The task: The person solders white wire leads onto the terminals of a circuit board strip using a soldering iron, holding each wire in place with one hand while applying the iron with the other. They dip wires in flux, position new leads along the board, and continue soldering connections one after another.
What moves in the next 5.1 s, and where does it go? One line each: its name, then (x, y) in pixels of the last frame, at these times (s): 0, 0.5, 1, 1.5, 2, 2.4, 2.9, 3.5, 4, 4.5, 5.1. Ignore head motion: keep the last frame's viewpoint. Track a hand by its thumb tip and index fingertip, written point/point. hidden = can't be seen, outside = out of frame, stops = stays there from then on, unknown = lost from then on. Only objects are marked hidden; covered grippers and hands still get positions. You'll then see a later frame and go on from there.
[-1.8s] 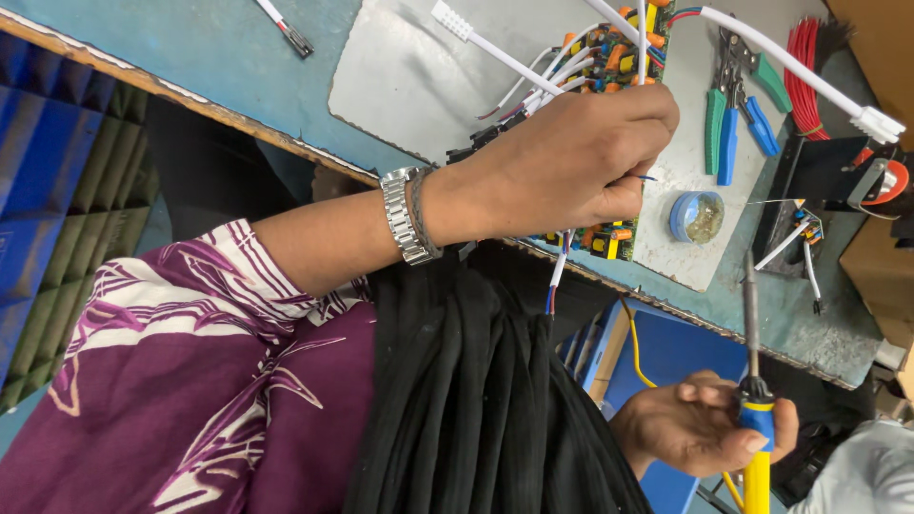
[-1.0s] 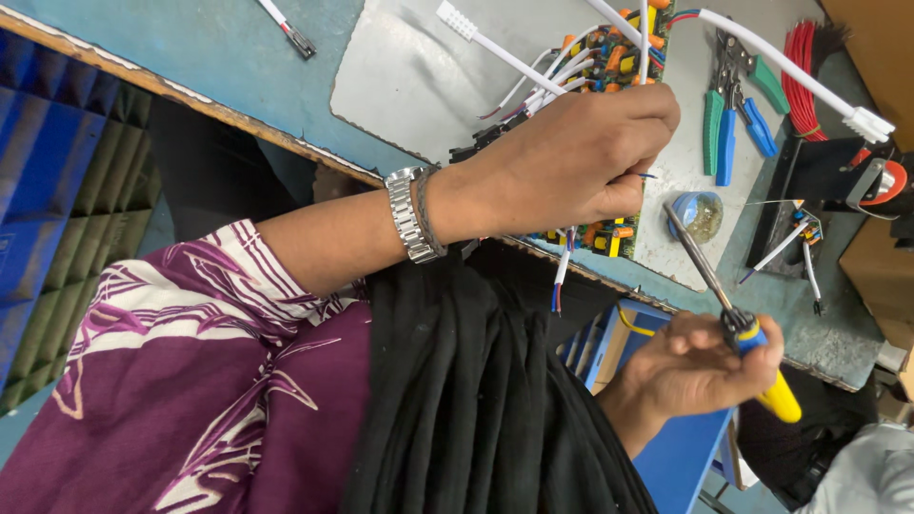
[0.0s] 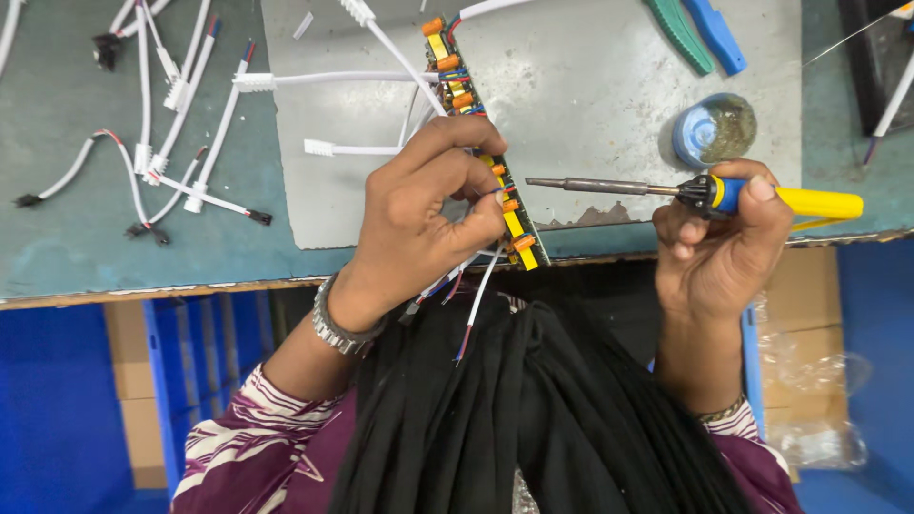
yellow and blue soldering iron: (718, 196) (805, 200) (622, 122) (590, 112) (581, 110) (674, 130) (631, 138) (593, 129) (593, 132) (602, 138) (786, 197)
circuit board strip with white wire leads: (483, 146) (482, 151) (479, 154) (479, 154) (476, 159) (471, 169) (475, 170) (476, 168) (478, 171) (477, 170) (485, 170)
left hand: (494, 195)/(482, 188) (487, 201)/(477, 193) (487, 202)/(477, 198) (485, 203)/(477, 196) (478, 206)/(472, 199) (465, 214)/(459, 206) (465, 212)/(453, 211) (471, 210)/(457, 210) (474, 212)/(460, 207) (472, 211)/(461, 208) (493, 212)/(479, 207)
right hand: (765, 191)/(723, 194) (854, 197)/(828, 188) (621, 116)/(628, 100) (587, 112)/(594, 99) (587, 114)/(590, 101) (712, 122)/(686, 128) (648, 131)/(632, 122) (608, 121)/(599, 113) (608, 124)/(598, 114) (623, 128)/(613, 124) (831, 184)/(779, 195)

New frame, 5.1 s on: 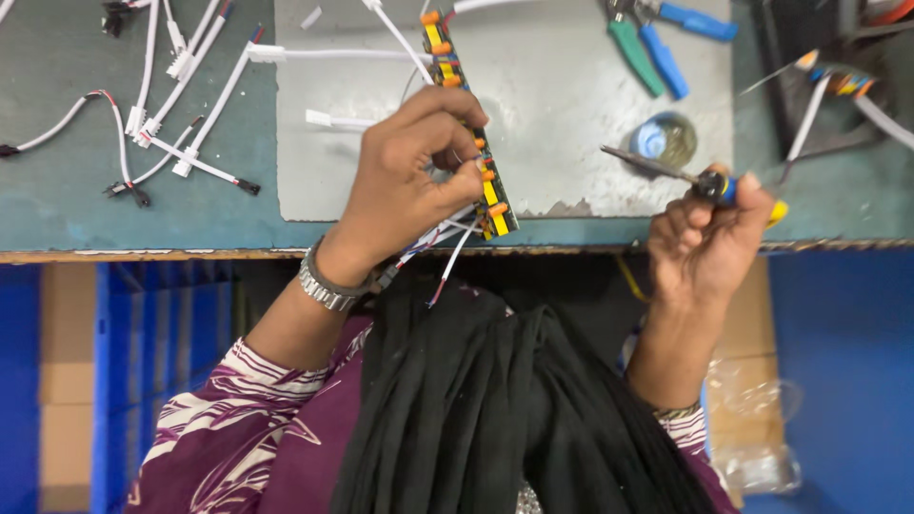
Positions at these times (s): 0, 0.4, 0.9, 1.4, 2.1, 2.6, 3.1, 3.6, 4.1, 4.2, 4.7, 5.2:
yellow and blue soldering iron: (721, 190) (704, 179) (702, 165) (665, 162) (652, 158) (652, 158) (650, 157) (650, 156) (651, 153) (651, 153) (673, 157) (726, 192)
circuit board strip with white wire leads: (470, 126) (462, 124) (469, 112) (472, 111) (468, 115) (468, 114) (468, 113) (466, 112) (462, 111) (462, 111) (462, 104) (467, 114)
left hand: (474, 166)/(462, 160) (471, 163)/(458, 154) (476, 156)/(464, 148) (476, 156)/(465, 149) (474, 157)/(463, 152) (474, 157)/(463, 152) (474, 156)/(463, 152) (473, 153)/(463, 148) (472, 155)/(461, 147) (471, 155)/(460, 148) (472, 147)/(461, 139) (481, 144)/(463, 136)
right hand: (755, 180)/(715, 186) (741, 170)/(704, 172) (748, 154)/(698, 165) (697, 150)/(665, 154) (681, 145)/(651, 155) (680, 144)/(650, 153) (679, 143)/(649, 152) (679, 143)/(648, 150) (680, 139)/(649, 148) (681, 138)/(650, 147) (710, 149)/(671, 151) (749, 241)/(765, 173)

